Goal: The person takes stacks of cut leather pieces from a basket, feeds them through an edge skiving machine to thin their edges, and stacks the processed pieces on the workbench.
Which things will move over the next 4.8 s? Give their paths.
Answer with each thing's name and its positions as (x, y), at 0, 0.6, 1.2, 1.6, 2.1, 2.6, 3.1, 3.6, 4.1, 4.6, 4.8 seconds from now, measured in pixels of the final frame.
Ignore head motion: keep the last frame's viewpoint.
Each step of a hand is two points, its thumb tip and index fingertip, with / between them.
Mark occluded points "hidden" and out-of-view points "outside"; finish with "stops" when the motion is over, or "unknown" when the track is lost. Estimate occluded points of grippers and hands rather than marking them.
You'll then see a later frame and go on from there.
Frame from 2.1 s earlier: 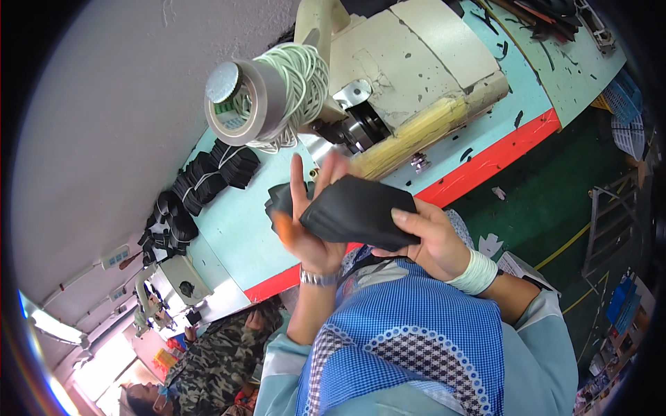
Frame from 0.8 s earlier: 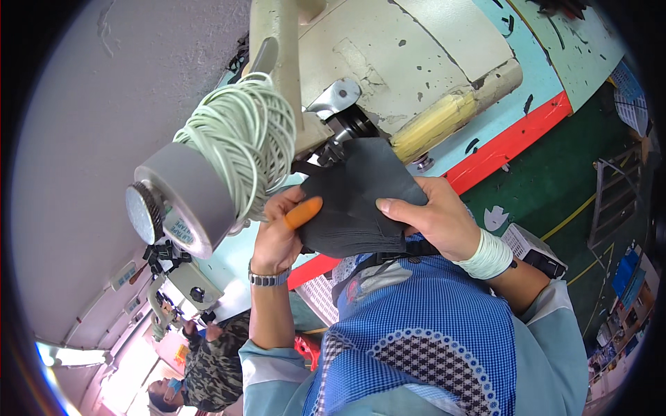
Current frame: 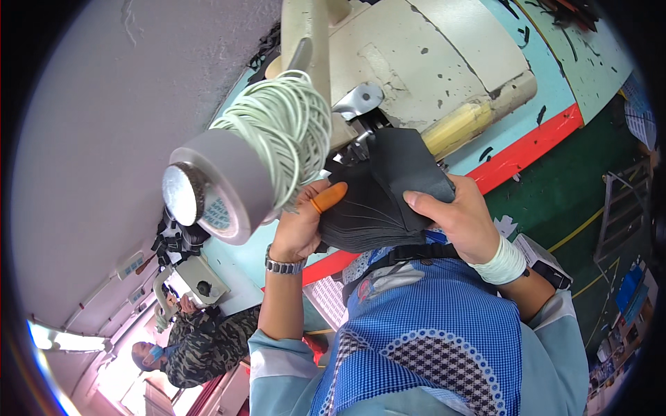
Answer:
stack of black leather pieces: (383, 192) (383, 193) (469, 66) stops
stack of black leather pieces: hidden hidden (382, 241) (372, 209) (381, 197) (381, 196) (388, 192) (386, 187) (391, 184) (395, 184) (402, 183)
left hand: (328, 188)/(342, 190) (335, 187)/(347, 184) (351, 221)/(355, 205) (340, 194)/(353, 189) (333, 191)/(351, 192) (328, 188)/(344, 193) (336, 189)/(349, 186) (329, 179)/(348, 186) (329, 177)/(347, 185) (336, 183)/(352, 192) (344, 185)/(357, 192)
right hand: (410, 195)/(406, 200) (413, 197)/(406, 192) (406, 252)/(392, 218) (396, 204)/(389, 197) (407, 199)/(403, 186) (406, 197)/(400, 184) (413, 195)/(409, 181) (416, 192)/(413, 178) (418, 188)/(413, 172) (418, 189)/(416, 169) (423, 191)/(421, 171)

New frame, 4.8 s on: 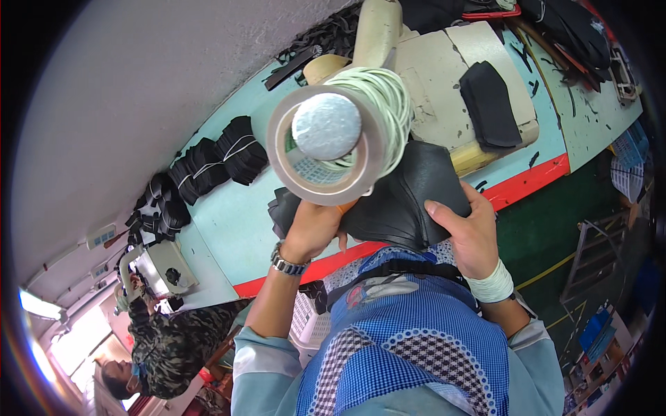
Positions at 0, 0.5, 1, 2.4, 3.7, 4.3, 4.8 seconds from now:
stack of black leather pieces: (408, 198) (404, 195) (419, 191) (487, 163) hidden (456, 94) (456, 94)
thick stack of black leather pieces: (283, 211) (283, 211) (283, 211) (283, 211) (299, 219) (279, 257) (281, 303)
left hand: (351, 191)/(360, 201) (343, 197)/(358, 206) (353, 193)/(364, 199) (365, 264)/(340, 210) (301, 189)/(289, 181) (294, 254)/(269, 244) (292, 306)/(278, 267)
right hand: (430, 206)/(428, 188) (429, 201)/(431, 181) (434, 199)/(437, 177) (486, 172)/(489, 109) (319, 183)/(264, 195) (305, 234)/(282, 225) (302, 302)/(273, 259)

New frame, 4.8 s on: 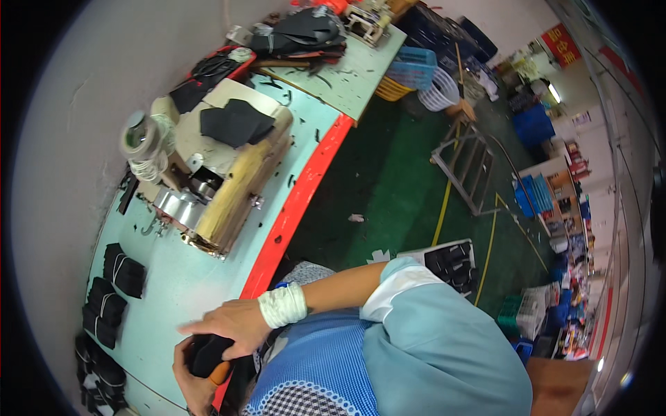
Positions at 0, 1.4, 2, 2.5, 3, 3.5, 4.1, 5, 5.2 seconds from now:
thick stack of black leather pieces: (208, 355) (291, 242) (276, 227) (246, 253) (238, 256) (242, 253) (246, 250) (243, 257) (241, 259)
small blue-handled metal tool: hidden (252, 91) (262, 75) (335, 124) (213, 171) (210, 174) (210, 178) (209, 181) (233, 130)
left hand: (228, 364)/(194, 337) (268, 237)/(246, 221) (256, 224)/(240, 219) (241, 245)/(228, 232) (212, 261)/(220, 241) (215, 256)/(216, 238) (215, 254)/(219, 236) (205, 265)/(213, 238) (204, 267)/(211, 240)
right hand: (232, 354)/(183, 327) (297, 145)/(296, 150) (267, 97)/(271, 92) (338, 117)/(331, 119) (222, 198)/(227, 201) (213, 206)/(222, 208) (212, 209)/(215, 209) (209, 211)/(212, 212) (257, 174)/(253, 172)

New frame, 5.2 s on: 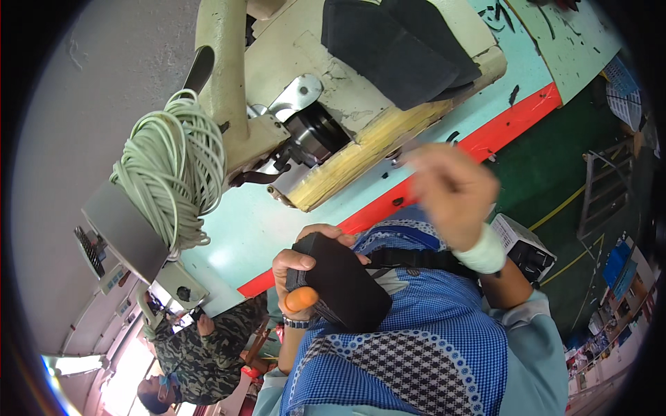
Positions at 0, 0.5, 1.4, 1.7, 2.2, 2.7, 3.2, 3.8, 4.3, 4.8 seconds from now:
thick stack of black leather pieces: (339, 283) (334, 292) (305, 228) (318, 216) (310, 223) (334, 204) (323, 218) (319, 221) (345, 197) (324, 217)
left hand: (290, 307)/(309, 260) (294, 305)/(302, 250) (292, 194)/(301, 192) (282, 195)/(292, 189) (286, 202)/(295, 197) (291, 181)/(295, 177) (277, 201)/(278, 197) (277, 205)/(281, 200) (264, 177)/(273, 176) (274, 201)/(271, 215)
right hand: (413, 166)/(408, 155) (484, 116)/(478, 108) (320, 239)/(315, 237) (326, 229)/(321, 225) (324, 241)/(317, 236) (340, 226)/(332, 214) (332, 242)/(329, 222) (329, 243)/(324, 224) (343, 222)/(342, 203) (334, 240)/(334, 216)

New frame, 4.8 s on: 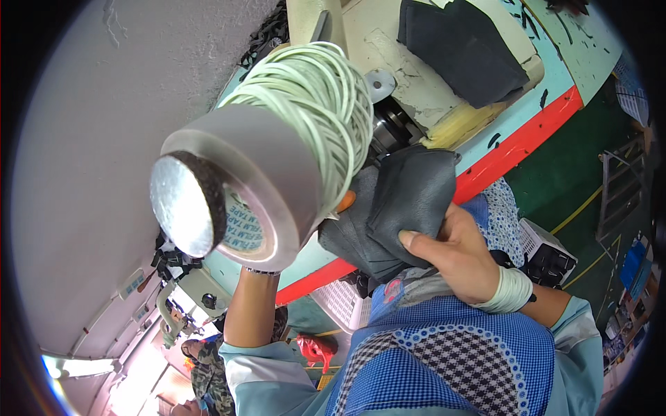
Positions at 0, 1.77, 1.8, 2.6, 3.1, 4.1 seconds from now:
thick stack of black leather pieces: (393, 211) (405, 204) (408, 201) (420, 184) (426, 188) (430, 216)
left hand: (342, 195)/(337, 209) (339, 184)/(344, 179) (342, 180)/(346, 175) (337, 173)/(342, 174) (355, 179)/(359, 192) (396, 229)/(417, 199)
right hand: (405, 234)/(401, 211) (411, 230)/(406, 215) (410, 228)/(406, 214) (425, 217)/(418, 199) (425, 224)/(418, 201) (461, 249)/(433, 224)

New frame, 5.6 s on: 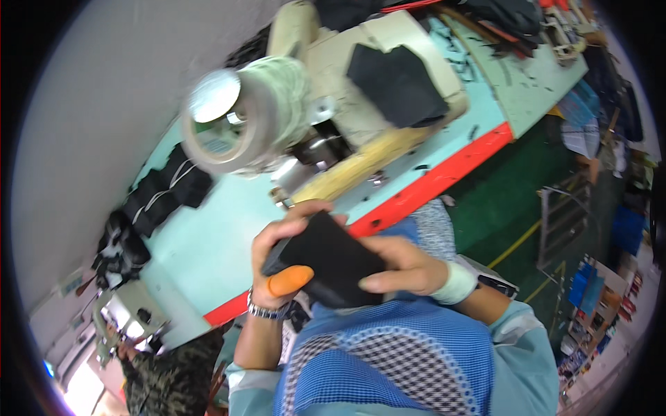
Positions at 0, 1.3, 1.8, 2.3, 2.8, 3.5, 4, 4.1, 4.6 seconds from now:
thick stack of black leather pieces: (328, 262) (335, 207) (330, 203) (333, 202) (337, 200) (338, 196) (339, 192) (342, 194) (345, 190)
left hand: (302, 272)/(303, 210) (295, 199)/(301, 200) (279, 200)/(289, 212) (287, 197)/(294, 208) (297, 197)/(294, 213) (301, 196)/(289, 214) (297, 193)/(289, 213) (298, 194)/(295, 214) (290, 193)/(293, 203)
right hand: (366, 285)/(335, 254) (356, 213)/(349, 208) (351, 211)/(345, 204) (356, 211)/(351, 203) (359, 208)/(355, 199) (362, 205)/(357, 192) stops

